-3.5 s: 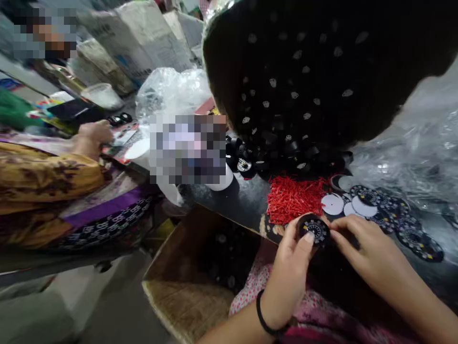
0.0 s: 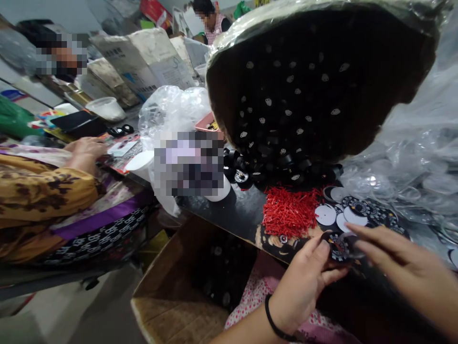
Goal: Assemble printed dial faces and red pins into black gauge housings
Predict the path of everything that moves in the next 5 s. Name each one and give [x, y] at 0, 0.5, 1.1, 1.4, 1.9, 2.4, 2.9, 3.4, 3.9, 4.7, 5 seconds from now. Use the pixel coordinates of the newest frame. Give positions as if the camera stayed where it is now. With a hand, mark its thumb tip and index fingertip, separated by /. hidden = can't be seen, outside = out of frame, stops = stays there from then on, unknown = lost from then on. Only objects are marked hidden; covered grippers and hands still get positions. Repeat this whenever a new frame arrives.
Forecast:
black gauge housing: [336, 248] [323, 249] hidden hidden hidden hidden hidden hidden hidden hidden hidden
black gauge housing: hidden hidden hidden [256, 180] [302, 235] [297, 232] [309, 219] [324, 233] [284, 231] [307, 224] [308, 224]
printed dial face: hidden hidden hidden hidden hidden [329, 211] [339, 226] [329, 235] [286, 231] [308, 224] [310, 225]
left hand: [328, 242]/[335, 231] [337, 254]/[335, 234] [257, 205]/[259, 191] [258, 181]/[257, 176] [295, 244]/[294, 224] [288, 219]/[296, 219] [305, 217]/[304, 208] [324, 238]/[320, 222] [288, 232]/[283, 221] [306, 224]/[306, 215] [309, 223]/[310, 216]
right hand: [368, 235]/[357, 222] [336, 224]/[332, 245] [310, 247]/[311, 259] [319, 249]/[321, 263] [308, 230]/[307, 228] [334, 211]/[331, 209] [341, 223]/[334, 216] [334, 229]/[337, 224] [320, 223]/[321, 228] [327, 232]/[330, 236] [331, 228]/[330, 230]

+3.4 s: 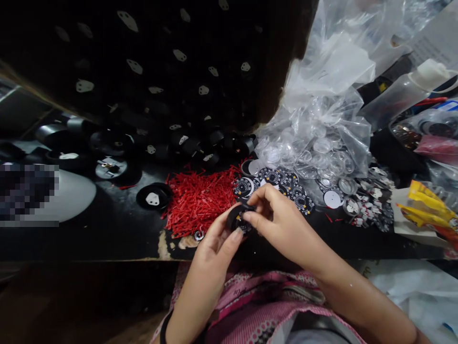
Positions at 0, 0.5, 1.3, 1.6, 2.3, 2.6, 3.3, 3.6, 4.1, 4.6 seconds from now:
black gauge housing: [240, 220] [194, 232] [219, 218] [218, 219] [234, 212] [234, 214] [238, 213] [242, 212] [253, 207] [251, 220]
printed dial face: [243, 222] [197, 232] [220, 218] [220, 219] [236, 212] [240, 213] [244, 213] [245, 213] [255, 207] hidden
red pin: hidden hidden [240, 214] [240, 214] [241, 219] [242, 220] [248, 213] [250, 211] [254, 207] hidden
left hand: [238, 228]/[237, 208] [197, 234]/[195, 218] [215, 221]/[219, 206] [218, 218]/[222, 208] [236, 222]/[232, 206] [240, 223]/[236, 212] [240, 228]/[234, 211] [238, 218]/[237, 205] [239, 205]/[250, 200] [256, 221]/[256, 202]
right hand: [247, 215]/[250, 208] [237, 208]/[240, 212] [244, 217]/[246, 221] [245, 214]/[245, 215] [245, 218]/[249, 227] [247, 221]/[252, 232] [248, 213]/[245, 218] [261, 195]/[260, 200] [277, 184]/[270, 179] [254, 192]/[257, 209]

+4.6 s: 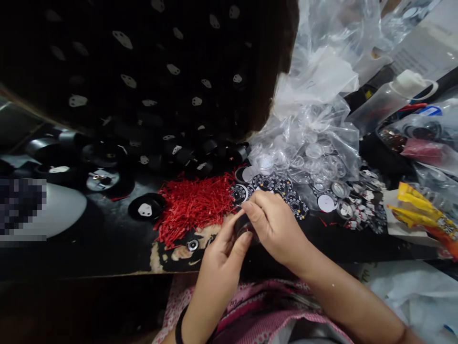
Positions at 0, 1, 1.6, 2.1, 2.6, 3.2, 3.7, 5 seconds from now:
black gauge housing: [147, 208] [118, 210] [211, 228] [229, 218] [229, 249] [199, 237] [255, 229] [239, 223]
printed dial face: hidden hidden [241, 197] [231, 220] [231, 249] [200, 237] [257, 228] [240, 222]
red pin: hidden hidden hidden hidden hidden hidden [271, 230] [241, 228]
left hand: [249, 228]/[249, 209] [126, 211]/[102, 202] [188, 218]/[210, 210] [224, 224]/[224, 207] [231, 247]/[228, 229] [201, 234]/[207, 221] [265, 229]/[267, 217] [240, 229]/[238, 211]
right hand: [245, 199]/[249, 216] [244, 197]/[241, 184] [247, 195]/[243, 197] [236, 210]/[239, 211] [246, 237]/[235, 233] [242, 216]/[245, 219] [272, 230]/[273, 232] [246, 229]/[248, 238]

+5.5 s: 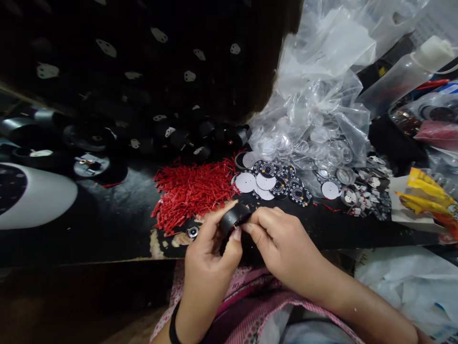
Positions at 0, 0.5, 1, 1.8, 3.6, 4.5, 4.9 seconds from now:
black gauge housing: [98, 168] [98, 168] [98, 168] [98, 168] [99, 183] [234, 205] [237, 206]
red pin: [240, 225] [232, 219] [235, 213] [237, 217] hidden hidden hidden
left hand: [237, 227]/[237, 208] [237, 225]/[238, 199] [235, 214]/[236, 201] [231, 217]/[240, 197] [62, 176]/[80, 163] [221, 203]/[228, 189] [234, 213]/[230, 194]
right hand: [248, 224]/[249, 239] [243, 226]/[247, 224] [246, 212]/[245, 217] [286, 150]/[286, 142] [250, 187]/[248, 174] [241, 195]/[246, 201] [245, 195]/[256, 201]

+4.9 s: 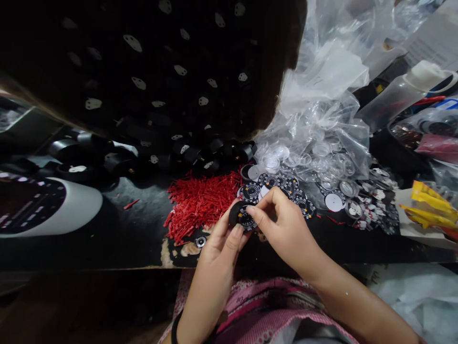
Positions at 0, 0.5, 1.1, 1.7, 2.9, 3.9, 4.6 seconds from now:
black gauge housing: [243, 217] [245, 235] [169, 207] [231, 233] [231, 222] [237, 222] [245, 224]
printed dial face: [247, 217] [249, 235] [171, 206] [231, 233] [235, 225] [241, 222] [247, 223]
left hand: [241, 224]/[237, 206] [249, 237]/[247, 223] [171, 207]/[175, 198] [220, 236]/[221, 222] [236, 230]/[232, 216] [232, 230]/[233, 211] [249, 220]/[250, 206]
right hand: [251, 207]/[261, 213] [256, 230]/[255, 221] [245, 209]/[244, 209] [246, 210]/[244, 214] [242, 227]/[249, 238] [272, 186]/[268, 190] [253, 217]/[240, 206]

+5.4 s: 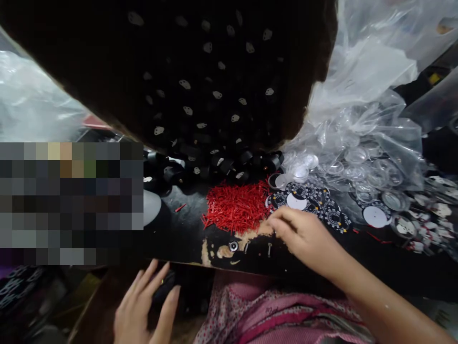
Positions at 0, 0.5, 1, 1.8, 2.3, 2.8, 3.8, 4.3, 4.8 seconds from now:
black gauge housing: hidden [235, 173] [262, 232] [264, 223] [277, 227] [264, 253] [259, 229] [271, 233] [258, 233]
printed dial face: hidden hidden hidden [290, 224] [283, 229] [266, 255] [260, 228] [272, 232] [260, 233]
left hand: [178, 287]/[174, 264] [240, 180]/[240, 169] [260, 228]/[258, 209] [254, 218]/[262, 205] [273, 233]/[272, 215] [268, 256]/[263, 238] [257, 232]/[254, 217] [272, 239]/[267, 224] [258, 232]/[259, 225]
right hand: [267, 222]/[267, 234] [280, 231]/[275, 234] [281, 220]/[276, 208] [289, 222]/[285, 212] [285, 219]/[292, 220] [288, 241]/[283, 240] [273, 238]/[275, 246] [277, 240]/[281, 250] [362, 233]/[376, 250]

